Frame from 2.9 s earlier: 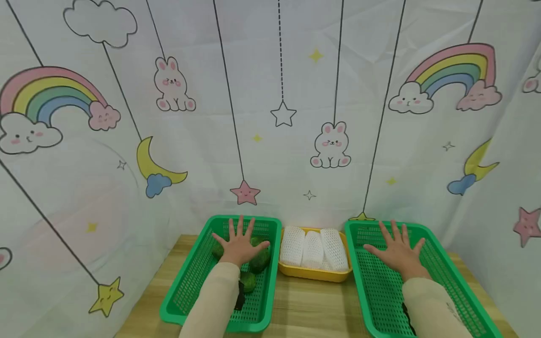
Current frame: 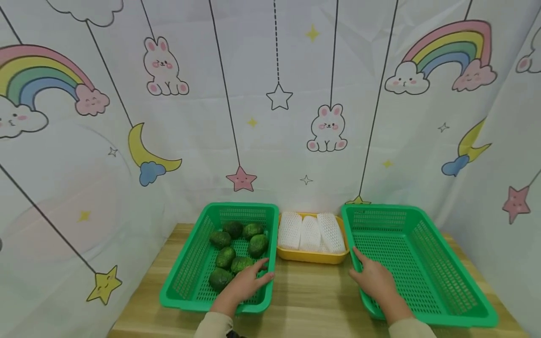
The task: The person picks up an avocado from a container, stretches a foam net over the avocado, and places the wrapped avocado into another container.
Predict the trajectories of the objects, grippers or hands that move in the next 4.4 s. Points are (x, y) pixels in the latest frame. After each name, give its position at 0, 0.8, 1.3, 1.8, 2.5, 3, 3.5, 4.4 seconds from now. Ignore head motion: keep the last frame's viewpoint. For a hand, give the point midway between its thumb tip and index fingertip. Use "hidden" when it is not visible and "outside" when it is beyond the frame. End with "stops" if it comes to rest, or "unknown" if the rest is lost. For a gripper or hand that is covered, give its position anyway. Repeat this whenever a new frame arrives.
bright green avocado: (242, 265) (242, 265) (242, 265) (244, 266) (252, 250) (259, 241) (275, 240) (304, 253)

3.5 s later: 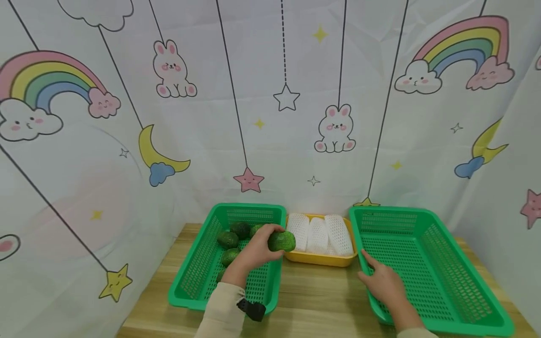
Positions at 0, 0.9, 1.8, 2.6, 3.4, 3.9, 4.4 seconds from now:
bright green avocado: (281, 242) (311, 256) (314, 262) (318, 284) stops
left hand: (281, 239) (309, 253) (310, 257) (314, 279) (313, 281) (314, 274) (288, 259)

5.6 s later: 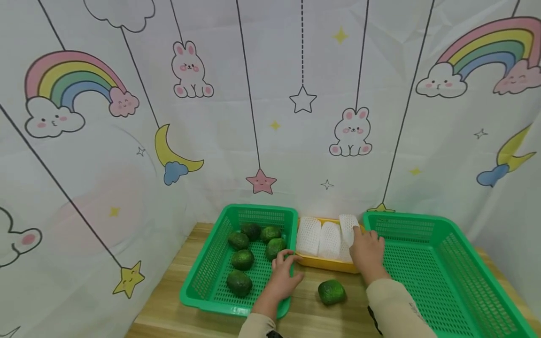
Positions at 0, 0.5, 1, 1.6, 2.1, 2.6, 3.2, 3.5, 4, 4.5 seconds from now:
bright green avocado: (331, 292) (331, 292) (331, 292) (331, 292) (331, 292) (328, 291) (326, 274) (343, 226) (330, 220) (329, 228)
white foam net sleeve: (348, 232) (344, 233) (318, 255) (313, 252) (310, 248) stops
left hand: (299, 265) (298, 262) (304, 257) (292, 252) (303, 250) stops
right hand: (349, 235) (343, 226) (323, 236) (324, 250) (322, 246) (325, 284) (318, 269) (334, 223) (331, 212) (325, 219)

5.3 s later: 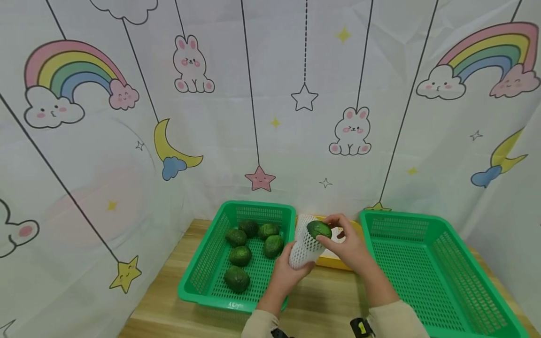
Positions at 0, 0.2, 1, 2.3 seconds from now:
bright green avocado: (317, 233) (316, 235) (315, 239) (307, 250)
right hand: (315, 228) (313, 230) (314, 234) (304, 245)

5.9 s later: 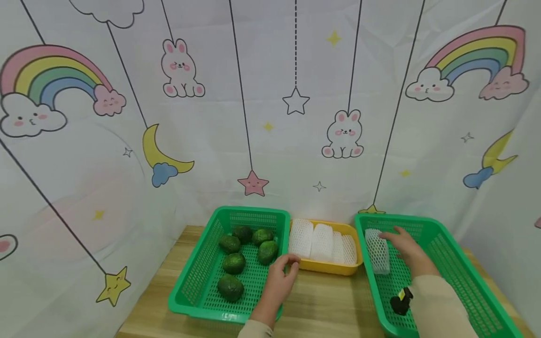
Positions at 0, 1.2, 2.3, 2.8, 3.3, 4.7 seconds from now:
dark green avocado: (231, 287) (231, 287) (244, 271) (257, 258) (267, 261) (321, 276)
left hand: (294, 259) (236, 270) (244, 267) (255, 256) (266, 256) (317, 271)
right hand: (378, 226) (357, 261) stops

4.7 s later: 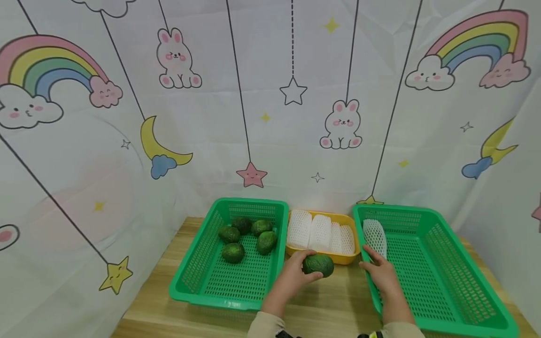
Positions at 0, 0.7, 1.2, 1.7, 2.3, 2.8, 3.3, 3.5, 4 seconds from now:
dark green avocado: (318, 266) (322, 279) (323, 283) (319, 282) (319, 282) (319, 282) (319, 282) (319, 282) (311, 279)
white foam net sleeve: (320, 232) (320, 232) (320, 232) (320, 232) (325, 230) (297, 239) (300, 242) (292, 238) (292, 241)
left hand: (315, 261) (317, 275) (318, 278) (287, 254) (282, 260) (289, 240) (301, 243) (298, 245) (294, 245)
right hand: (356, 252) (356, 251) (356, 252) (339, 235) (327, 226) (301, 238) (309, 238) (313, 240) (301, 276)

